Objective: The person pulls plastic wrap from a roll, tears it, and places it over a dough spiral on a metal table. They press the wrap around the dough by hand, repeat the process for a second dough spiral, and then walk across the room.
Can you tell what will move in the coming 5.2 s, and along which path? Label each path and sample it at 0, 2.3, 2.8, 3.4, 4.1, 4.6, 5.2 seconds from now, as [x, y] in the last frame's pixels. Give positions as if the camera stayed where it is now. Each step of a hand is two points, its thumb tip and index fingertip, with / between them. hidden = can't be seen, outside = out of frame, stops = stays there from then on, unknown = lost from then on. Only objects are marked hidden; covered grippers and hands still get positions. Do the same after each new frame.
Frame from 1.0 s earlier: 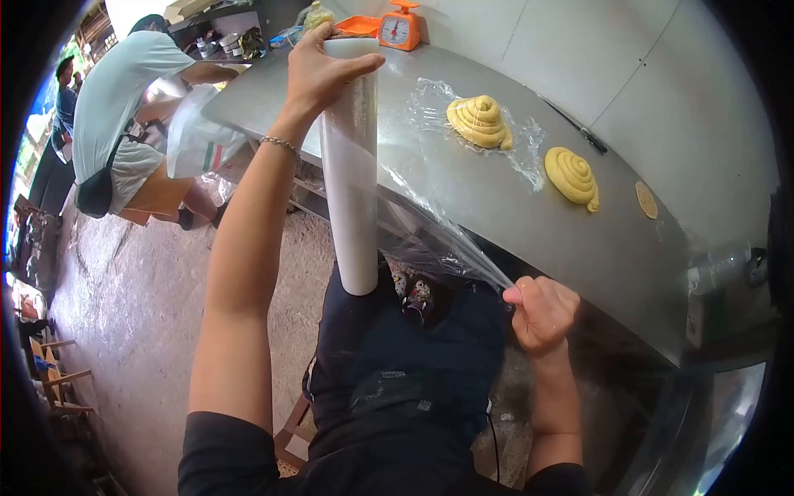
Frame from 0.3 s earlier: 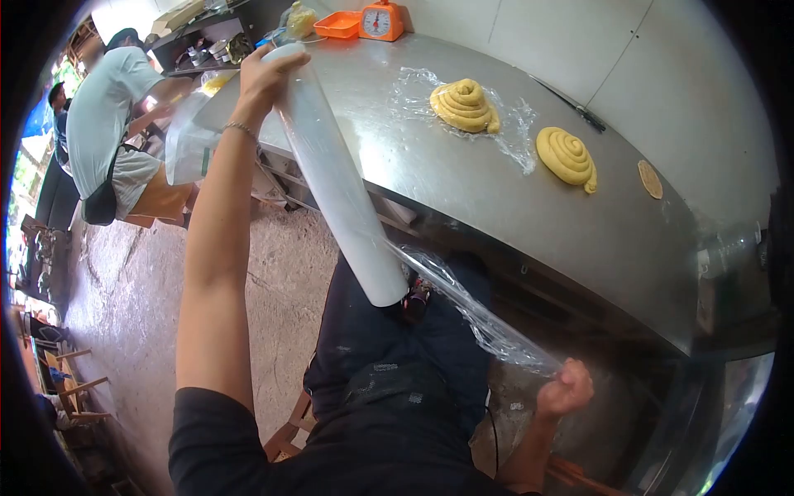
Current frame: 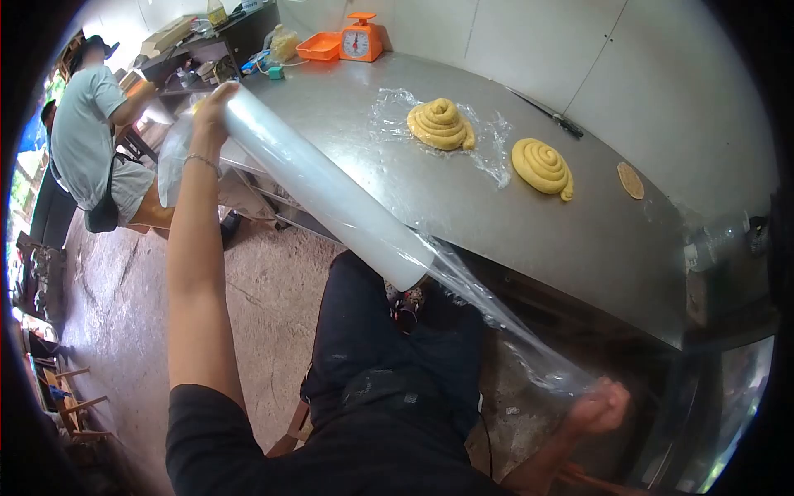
roll of plastic wrap: [328, 190] [275, 237] [280, 239] [294, 246] [310, 253] stops
sheet of clear plastic wrap: [515, 337] [566, 311] [580, 335] [584, 333] [599, 348] [598, 323] [597, 327]
left hand: [233, 81]/[237, 87] [279, 196]/[255, 184] [278, 217]/[275, 210] [310, 230]/[303, 219] [305, 232]/[298, 227] [317, 233]/[311, 216] [314, 227]/[297, 206]
right hand: [616, 392]/[602, 394] [661, 306]/[653, 312] [657, 347]/[652, 347] [648, 331]/[641, 333] [656, 347]/[650, 348] [652, 314]/[641, 321] [652, 324]/[640, 333]

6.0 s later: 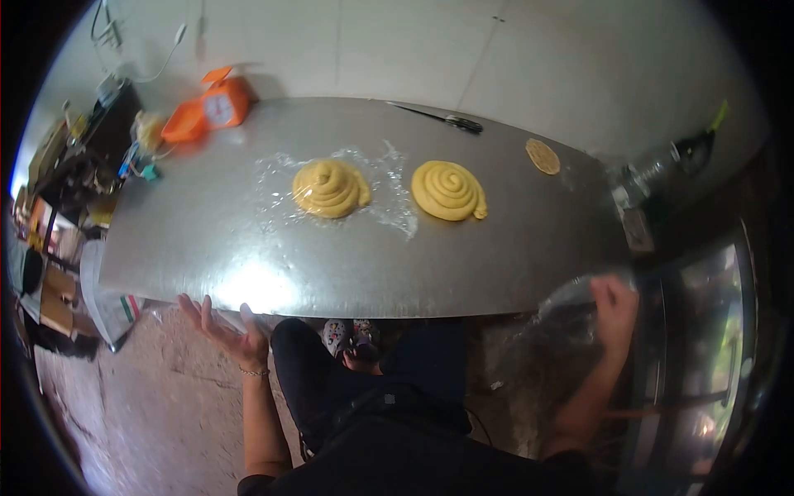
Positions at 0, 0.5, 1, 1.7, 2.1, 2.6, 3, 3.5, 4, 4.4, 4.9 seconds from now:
roll of plastic wrap: [265, 335] [281, 325] stops
sheet of clear plastic wrap: [561, 320] [528, 218] [453, 145] [448, 180] [444, 191] [443, 203] [441, 200] [444, 201] stops
left hand: [238, 303]/[205, 295] [500, 196]/[474, 155] [436, 128]/[442, 133] [415, 148]/[429, 149] [421, 162]/[432, 160] [422, 160]/[424, 158] [420, 158]/[421, 154] [428, 165]/[423, 159] [428, 167]/[422, 158] [431, 174]/[417, 159] [436, 175]/[422, 159]
right hand: [596, 279]/[602, 294] [507, 128]/[510, 124] [518, 80]/[501, 76] [484, 175]/[477, 153] [473, 181]/[473, 169] [472, 184]/[468, 167] [468, 182]/[464, 171] [470, 180]/[467, 173] [463, 183]/[459, 173] [457, 184]/[456, 177] [456, 182]/[455, 179]

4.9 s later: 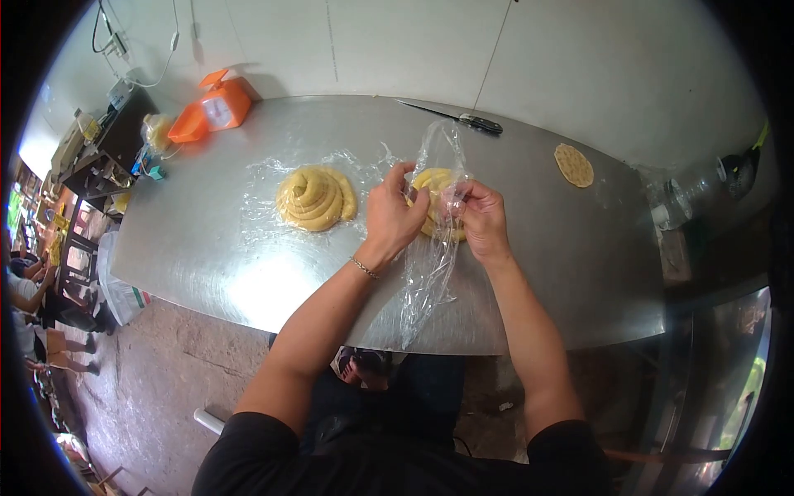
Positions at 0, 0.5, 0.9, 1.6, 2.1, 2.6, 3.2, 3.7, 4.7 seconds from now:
sheet of clear plastic wrap: [434, 226] [438, 198] [446, 194] [457, 206] [439, 192] [408, 182] [395, 177] [375, 173] [442, 188]
left hand: [426, 189]/[412, 168] [399, 163]/[407, 168] [437, 195]/[420, 178] [439, 205]/[437, 163] [415, 183]/[414, 141] [373, 165]/[389, 128] [358, 167]/[378, 123] [309, 148]/[308, 115] [349, 239]/[409, 166]
right hand: [446, 199]/[447, 195] [478, 177]/[474, 175] [486, 176]/[485, 172] [498, 169]/[491, 170] [488, 167]/[487, 168] [501, 165]/[485, 162] [443, 193]/[423, 204] [479, 191]/[484, 212] [492, 194]/[438, 177]

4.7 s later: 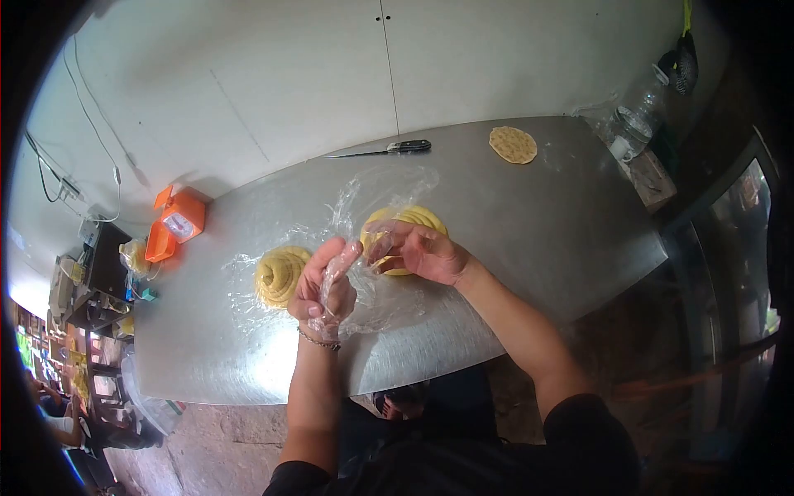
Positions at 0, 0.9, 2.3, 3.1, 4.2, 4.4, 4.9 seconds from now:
sheet of clear plastic wrap: [372, 242] [383, 248] [418, 214] [397, 216] [398, 237] stops
left hand: [311, 316]/[336, 235] [328, 288]/[357, 219] [371, 256]/[360, 222] [315, 256]/[291, 201] [418, 275]/[421, 256] [418, 268]/[421, 257] [411, 266]/[412, 259]
right hand: [418, 229]/[370, 229] [427, 206]/[415, 216] [508, 159]/[484, 154] [506, 161]/[496, 175] [425, 197]/[418, 196] [429, 195]/[428, 198] [430, 219]/[441, 224]

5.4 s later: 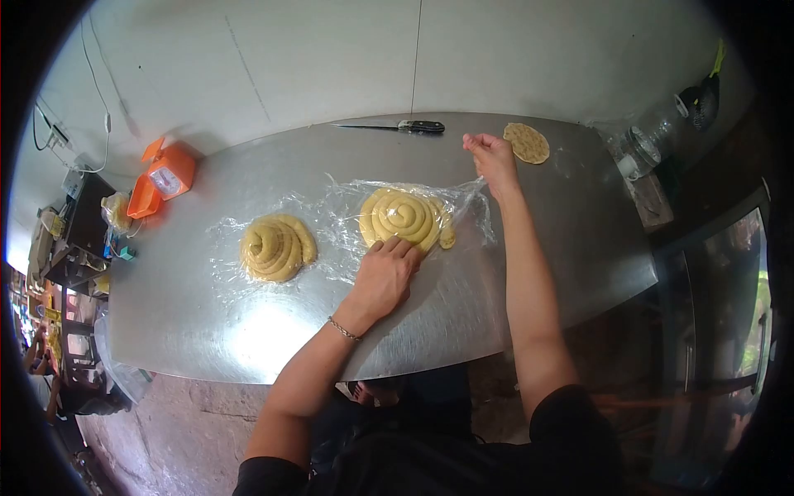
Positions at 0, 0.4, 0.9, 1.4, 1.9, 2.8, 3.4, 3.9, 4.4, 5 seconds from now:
sheet of clear plastic wrap: [407, 217] [406, 217] [406, 216] [406, 216] [406, 216] [408, 209] [416, 189] [380, 213] [369, 208] [383, 216]
left hand: [412, 268]/[415, 258] [412, 268]/[416, 256] [411, 268]/[413, 259] [411, 268]/[415, 255] [410, 267]/[414, 254] [413, 267]/[410, 263] [402, 234]/[393, 226] [313, 202]/[386, 192] [323, 233]/[326, 167] [339, 216]/[356, 176]
right hand: [465, 132]/[465, 150] [440, 193]/[453, 204] [439, 176]/[440, 184] [441, 184]/[447, 194] [452, 189]/[459, 197] [457, 146]/[460, 159] [497, 109]/[483, 117] [465, 162]/[453, 177] [434, 165]/[421, 195] [419, 197]/[424, 213]

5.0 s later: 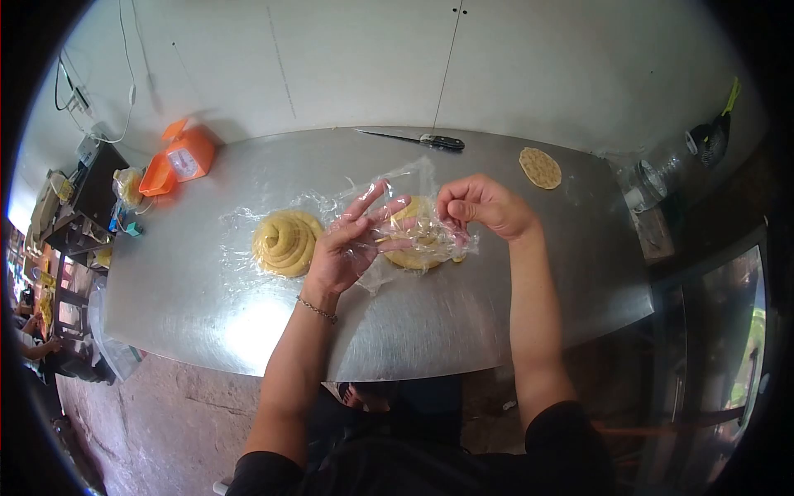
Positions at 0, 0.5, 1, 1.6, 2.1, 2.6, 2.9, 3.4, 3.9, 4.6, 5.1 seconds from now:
sheet of clear plastic wrap: [407, 223] [408, 219] [417, 207] [419, 213] [403, 225] [429, 210] [429, 213] [418, 199] [416, 209] [410, 231] [417, 230]
left hand: [365, 217]/[383, 182] [370, 215]/[388, 185] [374, 215]/[372, 175] [390, 236]/[376, 176] [366, 266]/[381, 186] [379, 263]/[395, 192] [368, 209]/[389, 209] [355, 220]/[366, 224] [368, 233]/[353, 174] [361, 242]/[357, 205] [404, 226]/[393, 193]
right hand: [445, 208]/[446, 224] [447, 206]/[455, 214] [490, 157]/[496, 174] [487, 167]/[475, 183] [460, 179]/[449, 182] [498, 149]/[493, 153] [491, 138]/[480, 145] [487, 142]/[491, 137] [482, 168]/[469, 141] [462, 196]/[456, 169] [456, 199]/[462, 177]

